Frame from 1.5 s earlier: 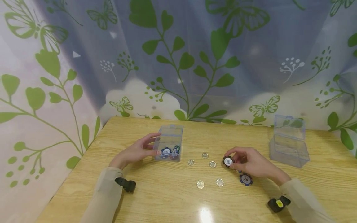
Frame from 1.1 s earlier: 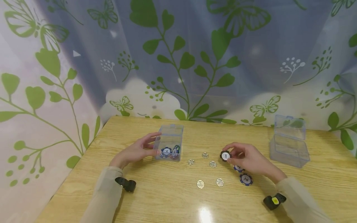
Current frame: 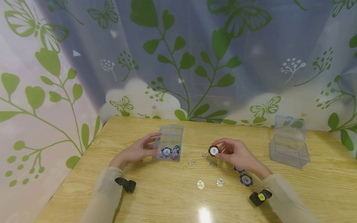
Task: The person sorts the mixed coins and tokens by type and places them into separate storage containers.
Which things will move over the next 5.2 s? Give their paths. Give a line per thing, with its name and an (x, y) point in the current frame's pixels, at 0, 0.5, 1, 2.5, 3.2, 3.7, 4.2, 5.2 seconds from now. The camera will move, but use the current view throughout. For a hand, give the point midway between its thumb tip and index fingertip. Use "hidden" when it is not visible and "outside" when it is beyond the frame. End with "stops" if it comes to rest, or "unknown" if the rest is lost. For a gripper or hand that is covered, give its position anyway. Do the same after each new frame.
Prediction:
black poker chip: (214, 151) (207, 149) (201, 147) (182, 143) (178, 144) (163, 150) stops
right hand: (212, 149) (205, 147) (200, 145) (181, 142) (179, 142) (181, 143) (181, 143) (183, 149)

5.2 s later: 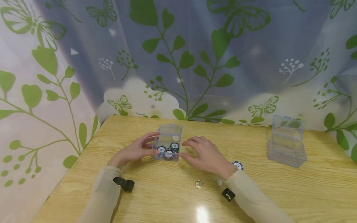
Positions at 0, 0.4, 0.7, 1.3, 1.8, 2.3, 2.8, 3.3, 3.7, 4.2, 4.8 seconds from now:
right hand: (182, 148) (186, 149) (191, 149) (202, 149) (211, 150) (223, 151) (229, 157) (231, 162) stops

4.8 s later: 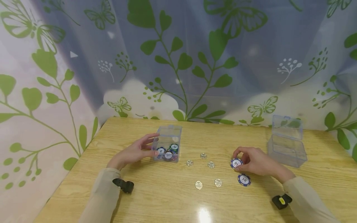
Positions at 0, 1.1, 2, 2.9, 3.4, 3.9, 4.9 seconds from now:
blue poker chip: (237, 163) (229, 156) (209, 146) (191, 146) (183, 145) (177, 145) hidden
right hand: (231, 162) (227, 152) (208, 143) (191, 142) (184, 141) (178, 141) (178, 143)

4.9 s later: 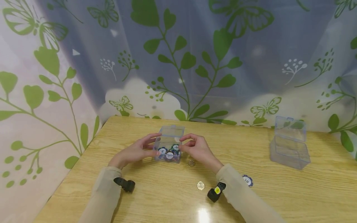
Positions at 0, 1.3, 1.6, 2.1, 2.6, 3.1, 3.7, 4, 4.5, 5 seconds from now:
right hand: (180, 143) (189, 155) (198, 156) (214, 157) (225, 162) (234, 169) (239, 174) (240, 175) (241, 174) (240, 172)

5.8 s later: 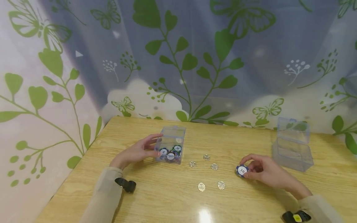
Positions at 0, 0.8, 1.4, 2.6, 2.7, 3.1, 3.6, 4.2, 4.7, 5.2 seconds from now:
blue poker chip: (242, 170) (233, 157) (221, 150) (205, 142) (203, 141) (197, 141) (188, 140) (181, 139) (178, 139) (174, 155)
right hand: (239, 167) (231, 154) (219, 147) (205, 140) (204, 140) (197, 139) (189, 137) (183, 137) (180, 137) (180, 140)

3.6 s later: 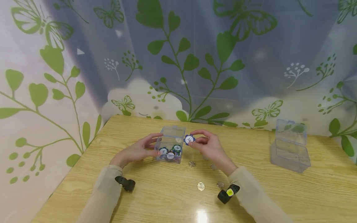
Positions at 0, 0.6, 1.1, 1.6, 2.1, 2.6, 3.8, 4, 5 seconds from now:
blue poker chip: (189, 139) (182, 139) (179, 139) (175, 155) stops
empty clear plastic box with hinged lid: (291, 151) (291, 151) (291, 151) (291, 151) (291, 151) (291, 151) (291, 151) (291, 151) (277, 161)
right hand: (189, 137) (183, 137) (180, 137) (180, 140) (186, 140) (213, 143) (292, 147) (296, 148) (281, 161)

